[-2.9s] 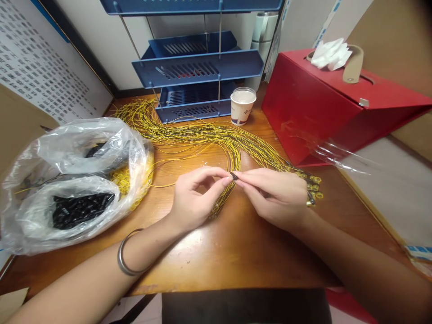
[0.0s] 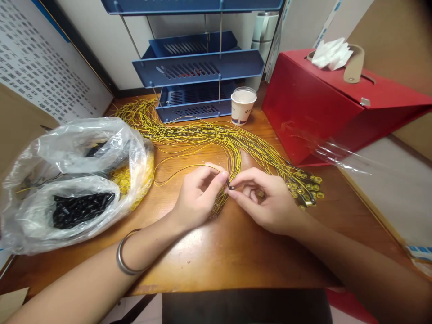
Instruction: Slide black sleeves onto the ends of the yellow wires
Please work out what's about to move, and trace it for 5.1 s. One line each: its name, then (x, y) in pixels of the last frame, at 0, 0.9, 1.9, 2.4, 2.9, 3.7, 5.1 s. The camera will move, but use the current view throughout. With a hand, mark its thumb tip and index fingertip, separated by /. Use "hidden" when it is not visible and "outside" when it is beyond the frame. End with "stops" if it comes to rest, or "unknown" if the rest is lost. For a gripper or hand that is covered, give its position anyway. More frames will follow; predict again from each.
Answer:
right hand: (231, 195)/(231, 189) (229, 196)/(232, 191) (231, 184)/(236, 183) (227, 193)/(233, 184) (228, 191)/(234, 186) (229, 192)/(237, 180) unknown

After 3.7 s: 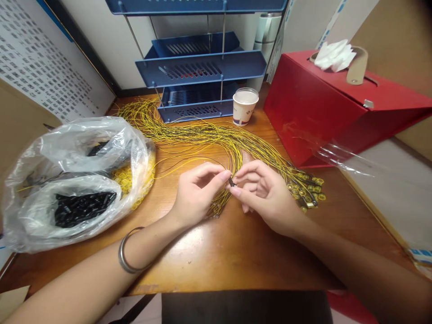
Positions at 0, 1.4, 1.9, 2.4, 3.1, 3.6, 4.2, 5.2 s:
black sleeve: (232, 183) (235, 185) (236, 187) (232, 181) (233, 181) (236, 187) (237, 193) (330, 205)
yellow wire lead: (172, 165) (172, 168) (171, 170) (171, 170) (170, 167) (169, 167) (172, 167) (208, 124)
left hand: (232, 174)/(231, 183) (235, 177)/(232, 182) (235, 177)/(232, 184) (233, 173)/(229, 178) (231, 174)/(230, 180) (236, 176)/(234, 182) (231, 170)/(229, 177) (126, 75)/(129, 65)

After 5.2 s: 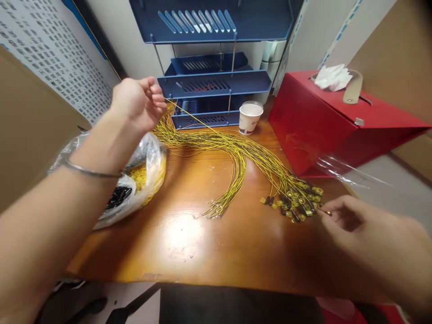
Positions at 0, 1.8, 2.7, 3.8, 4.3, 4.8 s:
black sleeve: (327, 212) hidden (294, 194) (247, 202) stops
yellow wire lead: (216, 132) (291, 153) (265, 166) (248, 172) (242, 175) (247, 175)
left hand: (151, 90)/(155, 84) (237, 157)/(233, 159) (234, 169)/(232, 171) (134, 176)/(133, 182) unknown

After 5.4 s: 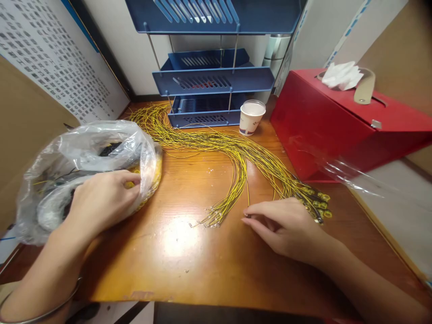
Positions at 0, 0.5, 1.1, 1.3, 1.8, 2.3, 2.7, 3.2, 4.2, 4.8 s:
black sleeve: (248, 215) (251, 209) (249, 191) (242, 184) (251, 183) (236, 201) (249, 190) (251, 188) (248, 192) (248, 193)
yellow wire lead: (248, 184) (252, 182) (253, 170) (248, 167) (252, 165) (246, 171) (250, 169) (251, 168) (248, 173) (240, 169)
small yellow connector cap: (130, 184) (179, 182) (240, 188) (236, 186) (234, 180) (235, 182) (236, 182) (239, 188) (243, 192) (242, 193)
left hand: (143, 184)/(142, 184) (188, 197)/(188, 191) (241, 190)/(242, 190) (238, 188)/(239, 186) (236, 186)/(237, 179) (238, 188)/(238, 180) (237, 187)/(238, 182) (241, 194)/(242, 188) (243, 198)/(243, 191) (241, 200)/(242, 193)
right hand: (249, 219)/(248, 220) (251, 212)/(250, 211) (255, 195)/(248, 190) (244, 186)/(240, 182) (250, 193)/(246, 182) (239, 208)/(234, 202) (248, 194)/(245, 189) (253, 190)/(249, 186) (250, 193)/(248, 189) (249, 191)/(247, 193)

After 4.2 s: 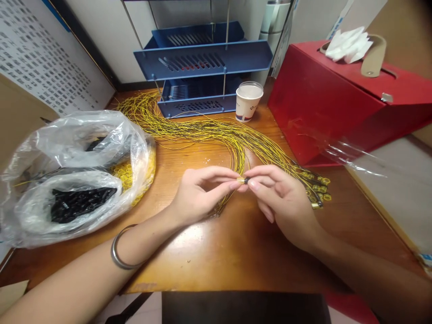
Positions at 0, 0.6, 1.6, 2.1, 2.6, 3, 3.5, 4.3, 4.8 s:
black sleeve: (246, 180) (246, 181) (246, 196) (247, 184) (248, 186) (248, 190) (250, 195) (244, 189) (238, 194)
yellow wire lead: (246, 160) (237, 156) (215, 155) (211, 156) (210, 155) (210, 154) (212, 153) (208, 153) (208, 155)
small yellow connector cap: (241, 180) (241, 182) (242, 202) (241, 184) (242, 186) (243, 188) (245, 192) (239, 190) (238, 190)
left hand: (242, 187)/(241, 180) (240, 188)/(240, 181) (247, 211)/(255, 188) (240, 189)/(245, 185) (240, 190)/(249, 186) (237, 194)/(247, 191) (236, 200)/(250, 197) (242, 199)/(252, 185) (244, 198)/(247, 185)
right hand: (249, 181)/(246, 177) (248, 179)/(245, 181) (248, 195)/(242, 198) (249, 186)/(244, 184) (249, 189)/(247, 189) (250, 195)/(250, 194) (250, 199)/(252, 197) (242, 195)/(248, 194) (237, 207)/(241, 194)

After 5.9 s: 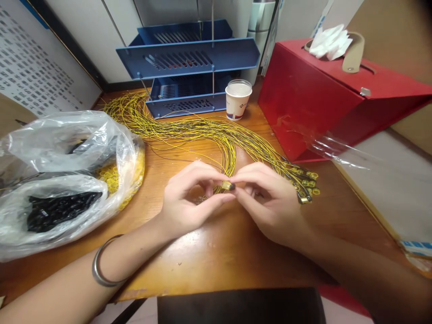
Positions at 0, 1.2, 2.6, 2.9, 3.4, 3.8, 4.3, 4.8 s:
black sleeve: (232, 186) (234, 190) (239, 202) (236, 189) (235, 183) (229, 186) (227, 189) (231, 201)
yellow wire lead: (193, 153) (192, 154) (193, 160) (186, 157) (184, 155) (180, 155) (182, 158) (186, 162)
small yellow connector cap: (226, 185) (228, 188) (235, 199) (230, 188) (228, 185) (229, 193) (228, 196) (231, 208)
left hand: (234, 199)/(233, 184) (232, 198)/(237, 183) (238, 206)/(243, 195) (232, 194)/(234, 187) (230, 192)/(234, 184) (234, 200)/(233, 174) (238, 202)/(240, 185) (237, 213)/(241, 197)
right hand: (236, 189)/(229, 186) (239, 191)/(231, 188) (238, 198)/(227, 199) (236, 196)/(228, 189) (239, 190)/(233, 181) (238, 193)/(224, 185) (240, 198)/(224, 187) (238, 204)/(224, 183)

